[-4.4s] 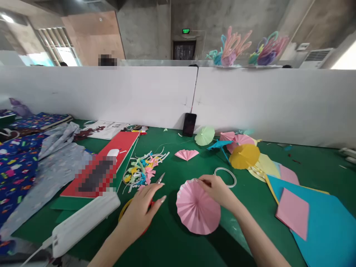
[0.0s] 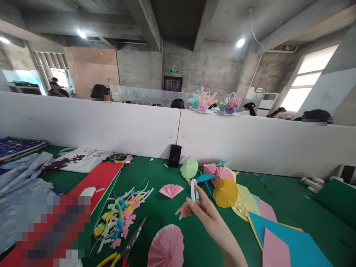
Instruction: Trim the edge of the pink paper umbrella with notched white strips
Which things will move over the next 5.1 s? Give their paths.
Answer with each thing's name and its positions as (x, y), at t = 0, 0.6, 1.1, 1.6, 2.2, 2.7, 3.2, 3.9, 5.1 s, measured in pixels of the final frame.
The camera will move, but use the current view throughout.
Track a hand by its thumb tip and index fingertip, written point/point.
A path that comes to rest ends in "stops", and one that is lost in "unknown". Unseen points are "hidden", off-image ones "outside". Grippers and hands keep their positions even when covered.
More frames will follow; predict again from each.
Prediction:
scissors with red and yellow handles: (123, 254) (131, 224) (136, 204) (157, 188) (166, 181) (159, 186) (151, 192) (146, 197) hidden
thin roll of white tape: (194, 191) (197, 203) (170, 221) (186, 181) (174, 173) (170, 179) (161, 186) (157, 189) hidden
small white tape strips: hidden hidden (127, 175) (159, 165) (175, 164) (164, 171) (150, 182) (143, 186) (136, 191)
right hand: (191, 198)/(190, 183) (196, 212)/(196, 191) (158, 250)/(166, 202) (173, 186)/(189, 171) (163, 186)/(179, 171) (158, 193)/(169, 177) (150, 206)/(157, 181) (147, 213)/(149, 187) unknown

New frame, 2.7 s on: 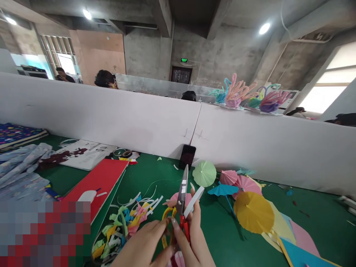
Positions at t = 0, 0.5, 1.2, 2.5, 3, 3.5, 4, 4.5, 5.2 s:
scissors with red and yellow handles: (180, 211) (170, 221) (165, 232) hidden (242, 248) (244, 246) (238, 243) (232, 247) (231, 259)
thin roll of white tape: (194, 202) (184, 213) (181, 221) hidden (256, 246) (256, 242) (250, 240) (242, 240) (255, 256)
small white tape strips: (184, 186) (166, 203) (159, 216) (152, 240) (166, 243) (176, 255) (175, 260) (170, 246) (175, 249)
left hand: (168, 242)/(173, 226) (168, 210)/(162, 222) (162, 221)/(155, 241) (143, 230)/(146, 258) (166, 229)/(172, 246) (174, 254)/(179, 254) (176, 265)/(180, 265) (166, 244)/(173, 244) (175, 243)/(175, 262)
right hand: (178, 222)/(189, 194) (166, 240)/(175, 202) (163, 254)/(166, 215) unknown

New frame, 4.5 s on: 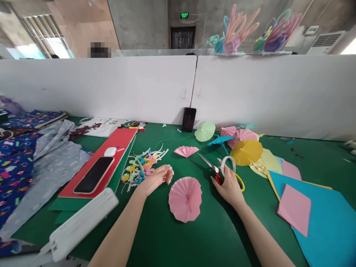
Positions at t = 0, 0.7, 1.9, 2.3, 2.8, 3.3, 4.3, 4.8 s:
thin roll of white tape: (228, 167) (234, 170) (200, 169) stops
small white tape strips: (171, 171) (174, 169) (187, 180) (186, 181) (189, 178) (188, 182) (181, 172) (184, 166)
left hand: (168, 169)/(173, 170) (173, 166)/(174, 175) (187, 177)/(183, 187) (185, 177)/(183, 189) (182, 175)/(189, 194) (181, 173)/(187, 192) (182, 171)/(181, 178) (187, 183)/(186, 167)
right hand: (213, 176)/(217, 161) (217, 172)/(227, 159) (190, 176)/(190, 187) (189, 182)/(189, 191) (190, 183)/(190, 181) (198, 177)/(190, 181) (192, 180)/(194, 193) (191, 181)/(191, 195)

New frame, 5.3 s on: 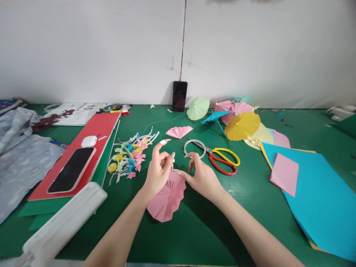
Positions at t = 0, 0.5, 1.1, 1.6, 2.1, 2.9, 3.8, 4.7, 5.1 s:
pink pleated paper umbrella canopy: (167, 195) (170, 195) (172, 184) (169, 185) (168, 187) (167, 187) (173, 190) (181, 189) (180, 189)
small white tape strips: (164, 142) (171, 147) (176, 148) (182, 152) (184, 154) (188, 157) (180, 150) (172, 147) (169, 146)
left hand: (174, 157)/(169, 144) (179, 160)/(175, 147) (179, 163)/(179, 148) (178, 167)/(184, 152) (178, 167)/(186, 154) (178, 169)/(188, 157) (182, 167)/(182, 150) (176, 159)/(175, 146) (172, 154)/(173, 148)
right hand: (179, 172)/(184, 161) (180, 183)/(177, 161) (185, 171)/(181, 150) (186, 175)/(180, 153) (183, 175)/(180, 155) (182, 177)/(180, 152) (188, 177)/(184, 149) (185, 170)/(185, 150) (185, 169)/(184, 150)

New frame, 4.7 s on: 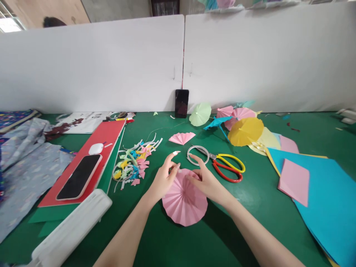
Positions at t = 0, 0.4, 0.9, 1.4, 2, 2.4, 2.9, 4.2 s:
pink pleated paper umbrella canopy: (185, 197) (185, 197) (181, 192) (178, 193) (178, 193) (178, 193) (178, 193) (175, 200)
small white tape strips: (175, 154) (172, 153) (178, 168) (183, 174) (184, 173) (185, 171) (184, 169) (180, 171)
left hand: (179, 166)/(178, 153) (175, 161)/(176, 155) (176, 159)/(177, 174) (182, 164)/(181, 180) (183, 166)/(181, 180) (185, 170)/(184, 180) (181, 167)/(179, 178) (179, 170)/(180, 178)
right hand: (189, 177)/(188, 156) (188, 176)/(188, 156) (189, 169)/(183, 166) (185, 170)/(184, 179) (187, 170)/(186, 178) (188, 168)/(187, 178) (190, 165)/(189, 176) (181, 175)/(180, 166)

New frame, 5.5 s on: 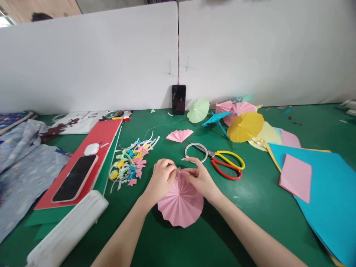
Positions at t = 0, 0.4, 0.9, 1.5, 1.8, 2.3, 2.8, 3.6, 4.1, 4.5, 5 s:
pink pleated paper umbrella canopy: (180, 197) (182, 196) (181, 200) (181, 195) (180, 194) (179, 195) (178, 195) (179, 195) (175, 192) (178, 193) (179, 195)

